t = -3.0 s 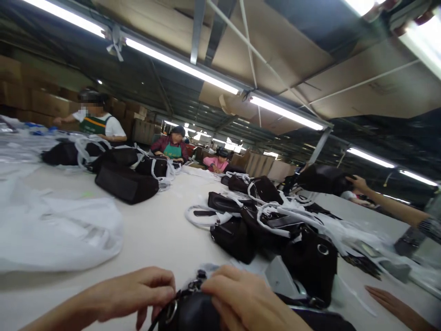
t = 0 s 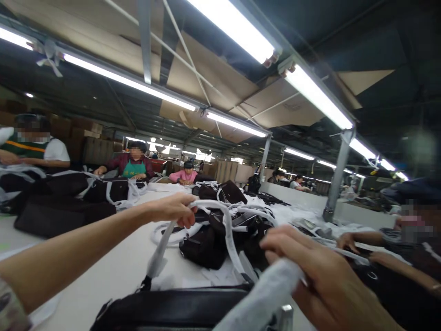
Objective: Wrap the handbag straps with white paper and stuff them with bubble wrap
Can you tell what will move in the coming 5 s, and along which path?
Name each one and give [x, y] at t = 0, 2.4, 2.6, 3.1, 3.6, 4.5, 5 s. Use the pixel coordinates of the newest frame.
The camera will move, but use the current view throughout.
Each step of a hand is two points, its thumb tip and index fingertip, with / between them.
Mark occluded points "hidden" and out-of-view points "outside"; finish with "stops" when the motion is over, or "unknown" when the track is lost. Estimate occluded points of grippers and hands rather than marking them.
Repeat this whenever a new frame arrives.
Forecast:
black handbag with white-wrapped handles: [179, 309] hidden hidden hidden [158, 221] [107, 229] [111, 232]
narrow white paper strip: hidden hidden [23, 303] [54, 213] [178, 181] [171, 201] [173, 183]
left hand: [195, 220]/[196, 217] [31, 295]/[24, 299] [43, 293]/[37, 293] [60, 210]/[56, 207] [171, 196]/[179, 200] [172, 168]/[164, 195] [177, 177]/[170, 189]

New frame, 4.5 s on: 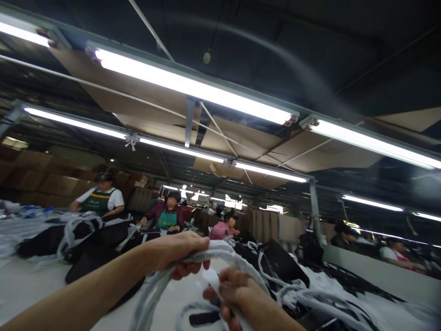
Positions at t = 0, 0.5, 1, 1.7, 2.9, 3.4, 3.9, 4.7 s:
black handbag with white-wrapped handles: [155, 308] [153, 310] [156, 328] [246, 325] outside outside [157, 329] outside
narrow white paper strip: [214, 276] [214, 250] [227, 244] [230, 249] [221, 251] [228, 255] [231, 253] [208, 228]
left hand: [218, 236]/[207, 266] [220, 243]/[211, 255] [223, 248]/[218, 259] [225, 240]/[224, 243] [217, 241]/[218, 242] [221, 245]/[220, 249] [226, 237]/[224, 239] [197, 239]/[209, 236]
right hand: [214, 285]/[216, 283] [204, 255]/[208, 255] [227, 241]/[227, 248] [225, 239]/[229, 254] [222, 237]/[218, 239] [229, 236]/[229, 243] [233, 225]/[230, 232] [273, 264]/[271, 272]

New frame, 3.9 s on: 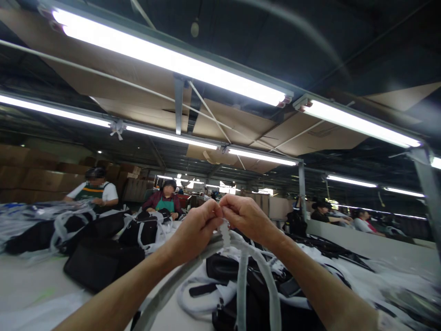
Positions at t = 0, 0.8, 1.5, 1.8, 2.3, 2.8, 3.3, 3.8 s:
black handbag with white-wrapped handles: [153, 311] outside outside outside [190, 321] stops
narrow white paper strip: [225, 234] [202, 213] [222, 304] [228, 302] [230, 295] [229, 288] [232, 295] [230, 294]
left hand: [219, 219]/[217, 221] [191, 224]/[203, 219] outside [174, 328]/outside outside outside outside outside
right hand: [225, 207]/[223, 214] [265, 240]/[262, 247] outside outside outside outside outside outside

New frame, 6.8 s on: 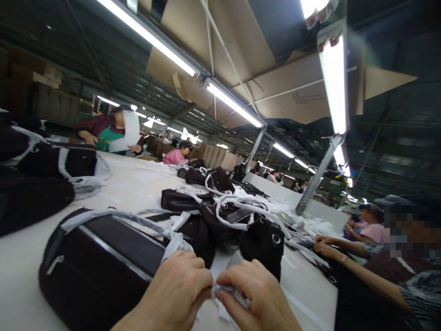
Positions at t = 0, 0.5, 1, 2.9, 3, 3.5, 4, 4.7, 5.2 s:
black handbag with white-wrapped handles: [110, 271] [108, 273] [102, 272] [103, 286] [106, 280] [107, 277] [113, 277] [112, 276] [119, 275]
narrow white paper strip: [176, 239] [170, 230] [168, 229] [166, 229] [168, 227] [170, 225] [171, 226] [171, 225] [176, 229]
short white paper sleeve: [230, 292] [230, 284] [198, 278] [217, 290] [219, 289] [218, 280] [215, 262] [216, 264] [215, 256]
left hand: [201, 290]/[204, 298] [177, 281]/[197, 275] [164, 299]/[190, 273] [187, 279]/[197, 282] [186, 280]/[196, 282] [188, 278]/[195, 279] [187, 277]/[194, 278] [191, 270]/[198, 273] [196, 264]/[196, 277]
right hand: [222, 291]/[219, 292] [223, 281]/[222, 286] [196, 275]/[192, 275] unknown

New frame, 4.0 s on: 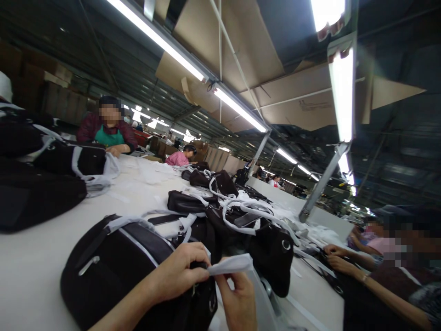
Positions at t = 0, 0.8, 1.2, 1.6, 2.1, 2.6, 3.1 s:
black handbag with white-wrapped handles: [134, 274] [133, 274] [141, 273] [150, 276] [150, 280] [132, 284] [135, 280]
narrow white paper strip: [187, 227] [186, 226] [191, 230] [194, 229] [196, 229] [187, 227] [185, 226]
short white paper sleeve: [230, 265] [231, 266] [229, 258] [228, 259] [230, 259] [226, 257] [224, 253]
piece of clear tape: hidden hidden hidden hidden [308, 327] [237, 309] [209, 269]
left hand: [205, 278]/[211, 279] [208, 271]/[215, 275] [212, 265]/[212, 278] [210, 263]/[208, 275] [211, 262]/[209, 274] [203, 266]/[207, 272] [203, 266]/[206, 272]
right hand: [214, 268]/[213, 271] [213, 266]/[224, 247] [214, 264]/[215, 250] [279, 288]/[286, 304] [301, 314]/outside [234, 299]/[233, 317] [209, 265]/[209, 280]

